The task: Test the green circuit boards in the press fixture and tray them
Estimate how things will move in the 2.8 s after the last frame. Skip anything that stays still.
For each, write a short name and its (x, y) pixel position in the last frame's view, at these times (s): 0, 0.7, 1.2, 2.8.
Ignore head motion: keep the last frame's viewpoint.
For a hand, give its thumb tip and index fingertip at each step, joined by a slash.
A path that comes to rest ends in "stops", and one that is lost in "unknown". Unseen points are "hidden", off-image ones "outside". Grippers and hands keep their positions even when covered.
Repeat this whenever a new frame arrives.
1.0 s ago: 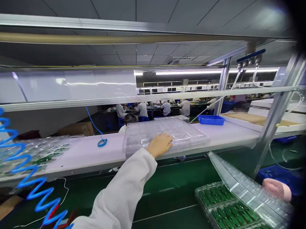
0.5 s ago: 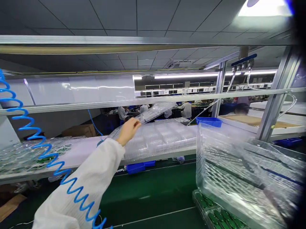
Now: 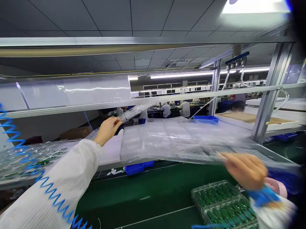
clear plastic tray: (191, 144) (156, 137) hidden hidden
clear plastic tray: (136, 111) (146, 116) (154, 129) (162, 132)
left hand: (122, 123)/(121, 124) (128, 125)/(127, 127) (158, 135)/(158, 135) (139, 140)/(139, 139)
right hand: (224, 157)/(223, 156) (168, 140)/(166, 138) (167, 142)/(166, 138) (193, 127)/(195, 125)

